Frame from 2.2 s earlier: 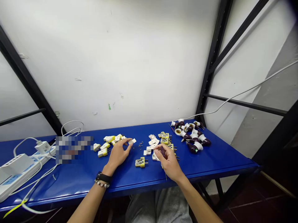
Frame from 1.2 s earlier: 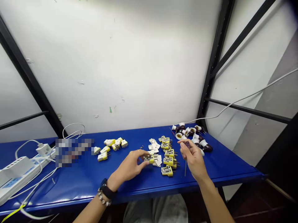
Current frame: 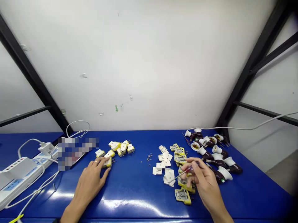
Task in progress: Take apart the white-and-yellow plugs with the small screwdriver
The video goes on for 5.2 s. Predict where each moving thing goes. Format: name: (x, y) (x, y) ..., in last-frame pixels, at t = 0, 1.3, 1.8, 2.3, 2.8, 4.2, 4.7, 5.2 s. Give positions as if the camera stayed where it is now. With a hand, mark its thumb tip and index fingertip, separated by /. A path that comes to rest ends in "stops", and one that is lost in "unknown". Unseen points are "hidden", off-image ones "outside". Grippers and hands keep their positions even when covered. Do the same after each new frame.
small screwdriver: (183, 172) (151, 167) (152, 164) (148, 167) (148, 167) (158, 158) (163, 162) (160, 183)
white-and-yellow plug: (107, 162) (148, 178) (148, 179) (149, 179) (149, 179) (148, 179) (148, 179) (151, 186)
left hand: (107, 167)/(109, 159) (146, 184)/(150, 172) (150, 173)/(152, 179) (148, 173)/(148, 178) (150, 172)/(152, 170) (147, 173)/(149, 175) (146, 173)/(148, 163) (145, 170)/(147, 163)
right hand: (191, 161)/(186, 162) (150, 165)/(146, 163) (146, 162)/(143, 158) (144, 161)/(141, 156) (148, 158)/(142, 158) (155, 154)/(152, 151) (159, 162)/(154, 163) (158, 193)/(156, 186)

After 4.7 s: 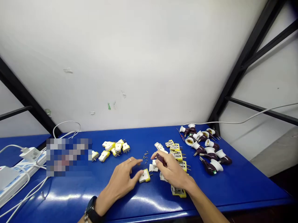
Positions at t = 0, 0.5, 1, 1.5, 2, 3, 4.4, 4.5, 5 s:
small screwdriver: (160, 159) (157, 179) (183, 143) (180, 135) (157, 161) (148, 165) (144, 164) (143, 166) (153, 161)
white-and-yellow plug: (145, 177) (148, 182) (174, 144) stops
white-and-yellow plug: hidden hidden hidden (115, 149) (140, 174) (144, 177) stops
white plug cover: hidden (139, 164) (157, 157) hidden hidden hidden hidden hidden hidden
left hand: (143, 171)/(144, 161) (141, 169)/(144, 161) (153, 161)/(155, 152) (120, 148)/(118, 145) (136, 177)/(140, 169) (142, 170)/(146, 177) (144, 172)/(147, 172) (143, 172)/(146, 174) (144, 180)/(145, 172)
right hand: (155, 159)/(151, 161) (155, 189)/(153, 183) (180, 146)/(178, 143) (175, 133)/(171, 134) (156, 155)/(155, 153) (140, 165)/(140, 162) (140, 160)/(135, 162) (140, 162)/(133, 159) (151, 155)/(147, 153)

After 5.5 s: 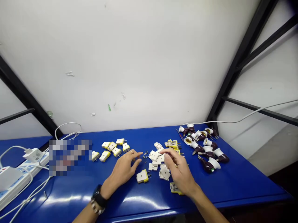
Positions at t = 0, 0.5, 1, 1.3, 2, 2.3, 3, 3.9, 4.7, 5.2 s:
small screwdriver: (168, 157) (179, 150) (187, 144) (186, 146) (173, 152) (161, 157) (150, 161) (148, 162) stops
white-and-yellow plug: (142, 177) (146, 182) (176, 144) stops
white-and-yellow plug: (126, 147) (126, 147) (126, 147) (126, 147) (125, 151) (124, 156) (146, 172) stops
white plug cover: hidden (140, 177) (157, 162) (157, 162) hidden hidden hidden hidden hidden hidden
left hand: (140, 159)/(144, 154) (142, 180)/(144, 174) (155, 167)/(158, 158) (132, 161)/(134, 153) (122, 157)/(128, 149) (116, 156)/(129, 151) (144, 176)/(147, 170) (145, 167)/(149, 173) (144, 166)/(147, 172) (147, 165)/(146, 169)
right hand: (165, 153)/(159, 154) (148, 192)/(149, 183) (180, 146)/(180, 143) (179, 149)/(177, 143) (173, 146)/(167, 146) (162, 150)/(156, 152) (150, 155)/(146, 157) (146, 156)/(143, 159) (140, 158)/(136, 156) (142, 155)/(141, 156)

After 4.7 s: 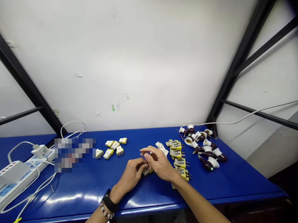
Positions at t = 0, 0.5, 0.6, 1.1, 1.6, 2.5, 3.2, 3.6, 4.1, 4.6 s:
small screwdriver: (149, 158) (149, 158) (149, 158) (149, 157) (151, 157) (158, 167) (184, 133) (181, 129) (178, 125) (174, 140)
white-and-yellow plug: (148, 170) (149, 170) (149, 170) (148, 170) (148, 171) (147, 168) (175, 132) (173, 140) stops
white-and-yellow plug: (120, 151) (120, 151) (120, 151) (120, 151) (120, 151) (120, 151) (120, 151) (120, 151) (120, 151) (123, 162)
left hand: (147, 163)/(149, 169) (149, 163)/(149, 167) (149, 163)/(150, 166) (149, 162)/(151, 166) (151, 166)/(146, 164) (147, 175)/(147, 164) (154, 162)/(158, 157) (140, 157)/(144, 151) (116, 155)/(118, 148) (120, 166)/(122, 158)
right hand: (144, 154)/(139, 153) (145, 152)/(144, 153) (146, 151)/(141, 152) (145, 154)/(140, 151) (147, 153)/(144, 152) (155, 171)/(151, 165) (176, 137)/(175, 131) (174, 140)/(172, 138) (173, 120)/(170, 123) (168, 137)/(162, 137)

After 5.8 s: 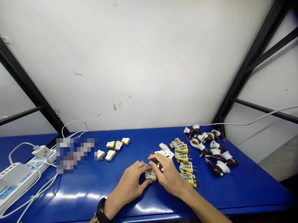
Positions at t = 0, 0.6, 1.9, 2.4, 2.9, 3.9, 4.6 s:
small screwdriver: (155, 164) (154, 165) (156, 163) (159, 162) (155, 162) (159, 158) (157, 163)
left hand: (149, 179)/(154, 171) (151, 170)/(153, 176) (152, 173)/(152, 168) (150, 180)/(152, 172) (149, 171)/(150, 174) (150, 177)/(151, 168) (150, 175)/(153, 171)
right hand: (151, 162)/(147, 162) (152, 160)/(147, 162) (150, 160)/(147, 157) (154, 157)/(151, 157) (149, 165)/(145, 154) (154, 156)/(153, 156) (151, 161)/(150, 162)

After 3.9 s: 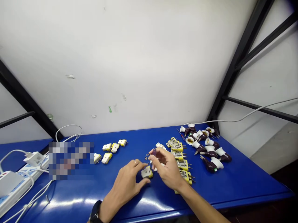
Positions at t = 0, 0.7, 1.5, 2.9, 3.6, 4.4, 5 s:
small screwdriver: (154, 157) (153, 162) (151, 163) (165, 160) (196, 175) (208, 176) (197, 172)
white-and-yellow plug: (147, 173) (147, 174) (147, 174) (147, 174) (148, 174) (175, 138) (173, 138)
white plug cover: hidden hidden hidden (145, 158) (151, 146) stops
left hand: (147, 177)/(148, 168) (146, 175)/(149, 171) (148, 179)/(147, 167) (146, 151)/(145, 155) (145, 182)/(148, 172) (172, 141)/(173, 139) (122, 145)/(124, 140)
right hand: (149, 155)/(148, 156) (147, 160)/(146, 162) (148, 158)/(145, 158) (170, 150)/(165, 151) (195, 159)/(186, 163) (210, 160)/(200, 163) (206, 158)/(197, 160)

